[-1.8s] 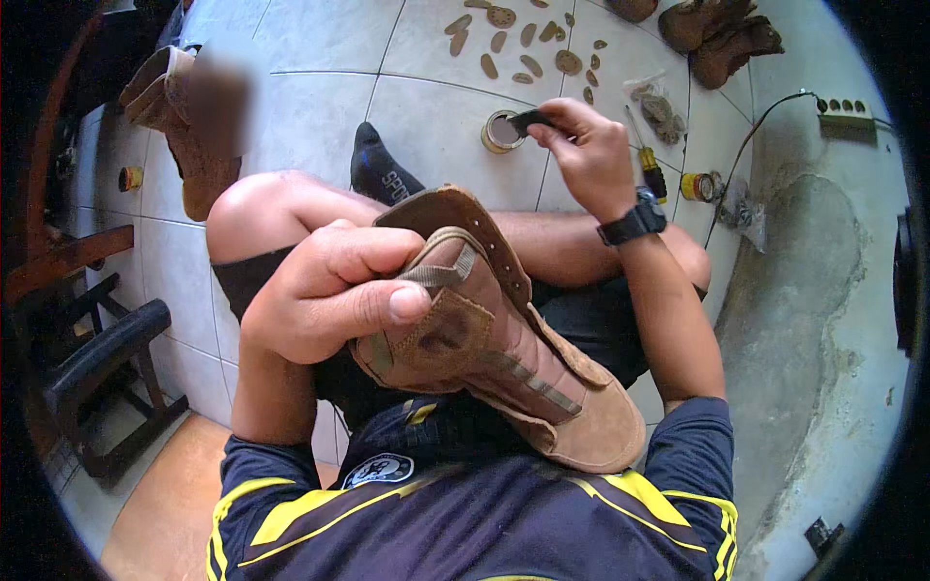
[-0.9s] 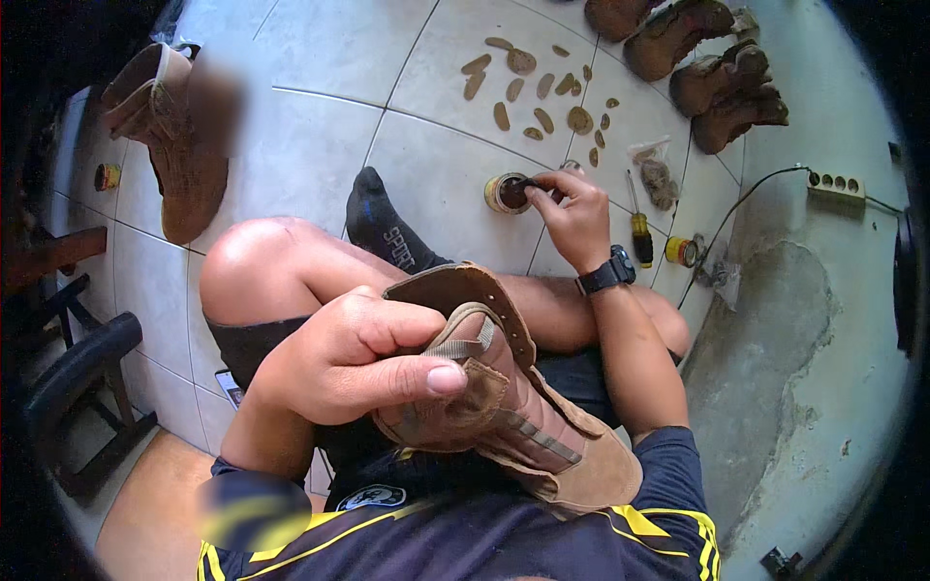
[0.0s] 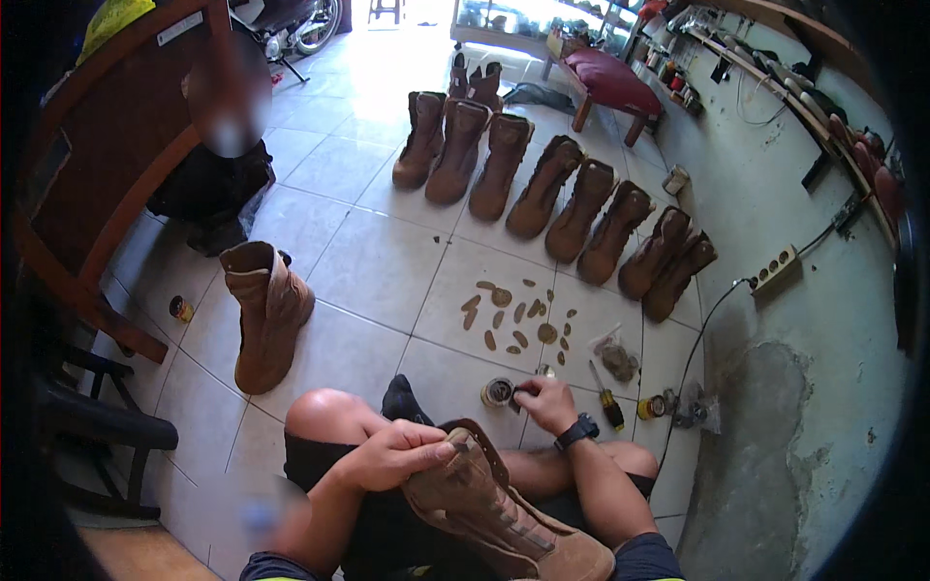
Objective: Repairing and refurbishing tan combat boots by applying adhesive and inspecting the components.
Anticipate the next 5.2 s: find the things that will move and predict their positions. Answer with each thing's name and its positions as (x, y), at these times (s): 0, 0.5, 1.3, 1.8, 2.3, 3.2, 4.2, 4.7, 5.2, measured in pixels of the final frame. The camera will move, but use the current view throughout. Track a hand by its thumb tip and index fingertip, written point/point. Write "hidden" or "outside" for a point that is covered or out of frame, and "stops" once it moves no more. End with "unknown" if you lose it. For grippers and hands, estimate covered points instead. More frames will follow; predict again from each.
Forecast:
tan combat boot: (494, 511) (481, 492) (469, 505) (464, 503) (457, 500) (461, 505) (458, 503) (459, 505) (467, 503)
black flat glue applicator: (516, 392) (573, 438) (496, 463) (493, 461) (488, 458) (488, 468) (478, 472) (465, 483) (472, 481)
left hand: (448, 447)/(453, 467) (446, 426)/(466, 439) (453, 438)/(473, 452) (460, 434)/(476, 448) (464, 431)/(466, 461) (464, 436)/(483, 448) (468, 427)/(475, 457) (465, 426)/(478, 452) (459, 420)/(475, 444)
right hand: (519, 395)/(522, 389) (584, 437)/(570, 414) (488, 474)/(487, 461) (482, 467)/(484, 453) (481, 461)/(483, 444) (482, 471)/(483, 453) (474, 476)/(470, 461) (471, 486)/(461, 469) (491, 496)/(473, 479)

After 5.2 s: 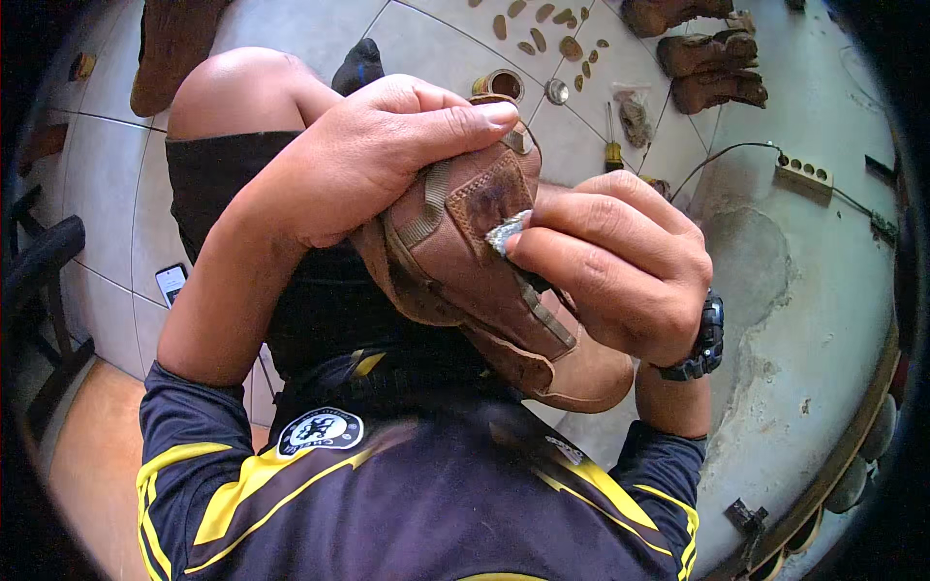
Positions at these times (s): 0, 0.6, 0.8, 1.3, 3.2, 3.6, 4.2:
tan combat boot: (487, 276) (489, 280) (488, 280) (484, 282) (503, 272) (494, 279) (509, 279)
black flat glue applicator: (511, 235) (521, 243) (507, 242) (501, 250) (532, 221) (487, 197) (679, 190)
left hand: (506, 108)/(514, 163) (507, 106)/(512, 160) (515, 104)/(520, 161) (508, 108)/(519, 161) (496, 111)/(512, 156) (504, 107)/(520, 169) (484, 128)/(504, 173)
right hand: (539, 271)/(522, 235) (564, 293)/(541, 255) (557, 299)/(536, 262) (558, 304)/(529, 272) (567, 242)/(547, 245) (549, 231)/(514, 209) (655, 199)/(655, 166)

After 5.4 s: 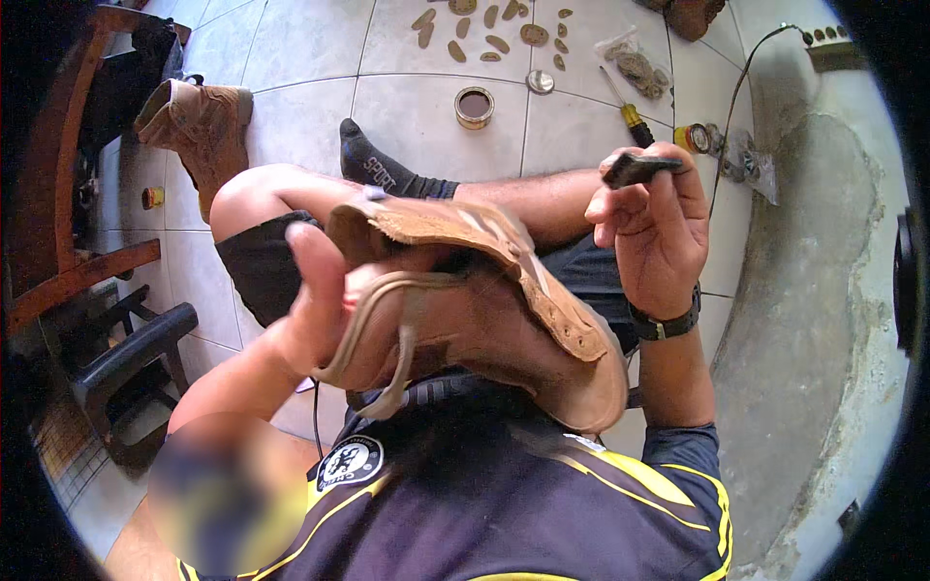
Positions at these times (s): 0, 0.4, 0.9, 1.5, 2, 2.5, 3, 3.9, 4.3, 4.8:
tan combat boot: (480, 312) (430, 245) (442, 282) (465, 265) (436, 237) (244, 191) (253, 196) (227, 182) (236, 168) (283, 217)
black flat glue applicator: (639, 170) (655, 62) (516, 71) (540, 62) (517, 33) (480, 95) (483, 105) (502, 112) (588, 28) (336, 261)
left hand: (268, 223)/(471, 233) (211, 36)/(421, 104) (338, 29)/(457, 121) (250, 150)/(297, 128) (413, 406)/(402, 255) (220, 368)/(242, 241) (201, 346)/(258, 256) (197, 324)/(251, 206) (216, 332)/(250, 181) (237, 325)/(305, 178)
right hand: (674, 175)/(647, 137) (674, 97)/(653, 53) (531, 49)/(501, 30) (549, 51)/(524, 34) (527, 37)/(521, 36) (485, 97)/(488, 93) (488, 107)/(494, 104) (506, 114)/(510, 120) (615, 34)/(603, 33) (335, 254)/(322, 234)

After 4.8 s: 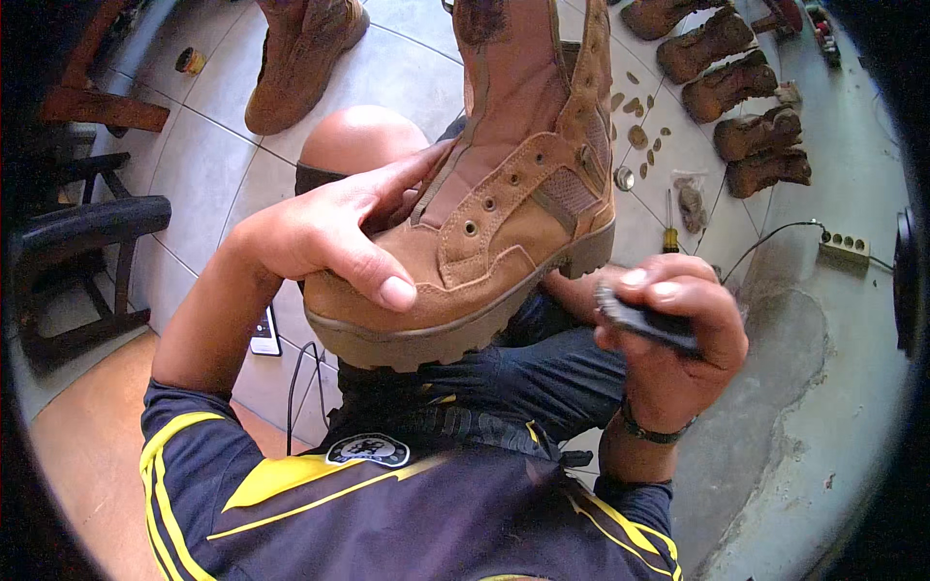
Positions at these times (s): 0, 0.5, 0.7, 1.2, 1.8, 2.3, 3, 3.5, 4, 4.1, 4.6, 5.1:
tan combat boot: (487, 203) (486, 198) (476, 204) (483, 205) (488, 219) (485, 226) (485, 227) (480, 226) (483, 228) (483, 226) (479, 228) (475, 227)
black flat glue applicator: (647, 321) (504, 268) (510, 263) (503, 273) (497, 297) (481, 304) (474, 315) (516, 278) (482, 308) (483, 311) (473, 304) (496, 285)
left hand: (407, 313)/(476, 162) (396, 314)/(479, 171) (399, 328)/(470, 170) (398, 334)/(472, 177) (403, 342)/(472, 181) (406, 341)/(471, 176) (408, 343)/(467, 177) (408, 338)/(472, 173) (409, 337)/(471, 175) (409, 336)/(473, 176) (407, 337)/(473, 176) (411, 333)/(482, 179)
right hand: (638, 312)/(640, 291) (525, 290)/(512, 270) (530, 271)/(520, 260) (517, 276)/(514, 270) (517, 287)/(517, 284) (503, 305)/(500, 302) (505, 314)/(507, 309) (526, 284)/(527, 274) (502, 318)/(507, 304) (505, 322)/(507, 308) (497, 327)/(498, 307) (514, 326)/(490, 302)

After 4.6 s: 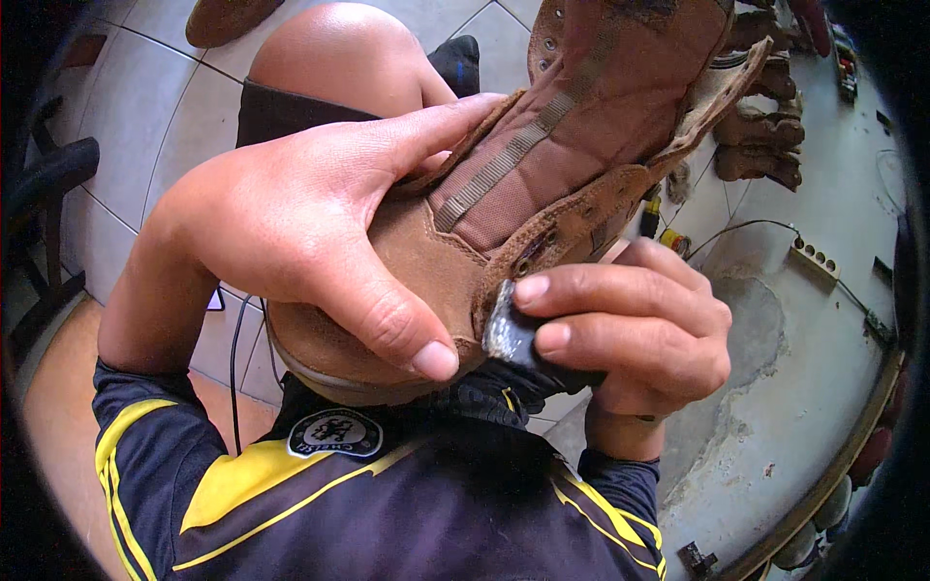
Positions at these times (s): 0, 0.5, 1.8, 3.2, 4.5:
tan combat boot: (520, 209) (518, 210) (534, 200) (553, 192) (562, 300)
black flat glue applicator: (526, 336) (541, 295) (786, 313) (676, 263) (574, 321)
left hand: (421, 367)/(500, 124) (434, 371)/(513, 130) (431, 379)/(509, 120) (398, 417)/(517, 122) (539, 407)/(545, 290)
right hand: (579, 394)/(547, 331) (552, 345)/(543, 328) (739, 370)/(775, 349) (660, 286)/(703, 271) (578, 342)/(596, 322)

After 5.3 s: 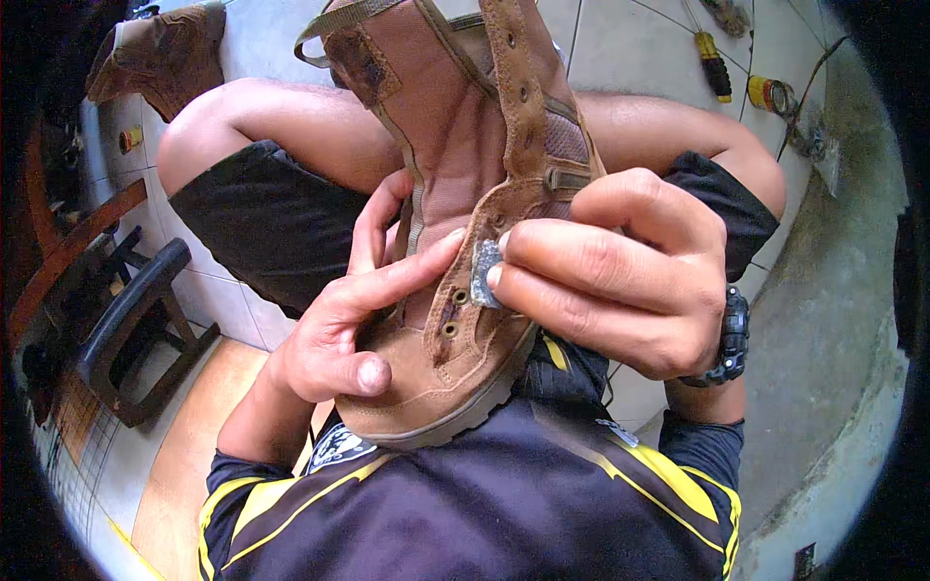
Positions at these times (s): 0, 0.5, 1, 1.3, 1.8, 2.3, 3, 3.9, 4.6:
tan combat boot: (459, 238) (453, 232) (444, 232) (438, 232) (440, 231) (447, 232) (455, 234) (446, 180) (448, 212)
black flat glue applicator: (490, 275) (489, 274) (481, 299) (481, 295) (494, 267) (474, 273) outside outside outside
right hand: (571, 296)/(522, 263) (571, 283)/(523, 255) (562, 309)/(513, 285) (554, 293)/(511, 270) (558, 275)/(519, 244) (548, 276)/(509, 250) (709, 27)/outside outside (524, 2)/(535, 2)

